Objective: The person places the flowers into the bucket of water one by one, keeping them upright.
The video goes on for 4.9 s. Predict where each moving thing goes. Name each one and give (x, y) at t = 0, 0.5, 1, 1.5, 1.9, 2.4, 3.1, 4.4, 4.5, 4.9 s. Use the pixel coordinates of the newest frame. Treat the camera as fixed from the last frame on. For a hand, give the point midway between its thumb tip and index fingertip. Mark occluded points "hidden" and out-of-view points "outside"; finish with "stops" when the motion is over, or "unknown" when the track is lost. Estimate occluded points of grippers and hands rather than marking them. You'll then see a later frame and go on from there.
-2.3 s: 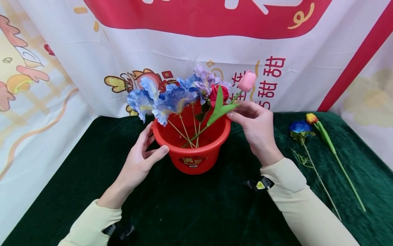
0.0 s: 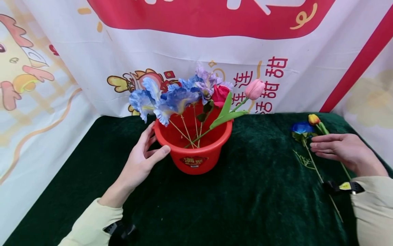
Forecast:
blue rose: (303, 137) (303, 138) (300, 129) (300, 121) (304, 114) (307, 107) (315, 102) (305, 87) (297, 86) (268, 90)
right hand: (308, 141) (304, 146) (301, 141) (296, 130) (295, 123) (294, 114) (297, 109) (276, 96) (270, 96) (247, 102)

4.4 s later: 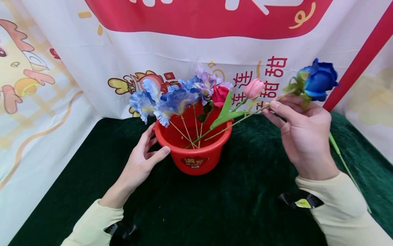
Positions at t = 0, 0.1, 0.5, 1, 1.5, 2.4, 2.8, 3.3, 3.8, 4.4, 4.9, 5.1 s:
blue rose: (303, 85) (296, 85) (269, 89) (247, 96) (245, 109) (236, 125) stops
yellow-orange tulip: (337, 150) (337, 150) (337, 150) (337, 150) (337, 150) (337, 150) (337, 150) (337, 150) (337, 150) (337, 150) (330, 148) (328, 147)
right hand: (276, 96) (270, 95) (246, 101) (231, 109) (229, 113) (267, 110) (294, 104) (321, 108) (335, 122) (339, 137) (334, 141) (332, 140)

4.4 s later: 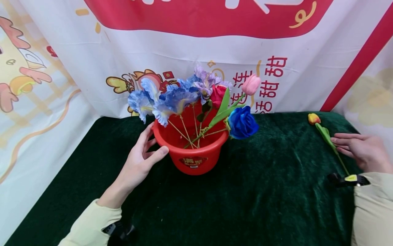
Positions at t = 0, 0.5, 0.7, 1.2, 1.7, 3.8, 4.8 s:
yellow-orange tulip: (334, 148) (330, 149) (328, 147) (325, 147) (320, 142) (292, 111) (290, 107)
right hand: (338, 137) (333, 141) (331, 141) (325, 142) (318, 134) (296, 100) (298, 95)

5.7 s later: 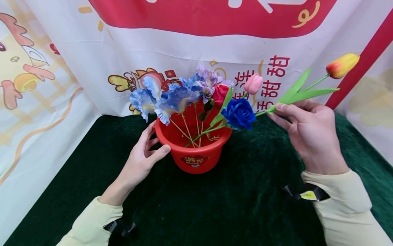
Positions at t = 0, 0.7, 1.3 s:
yellow-orange tulip: (276, 107) (252, 118) (242, 125)
right hand: (280, 93) (247, 107) (231, 119)

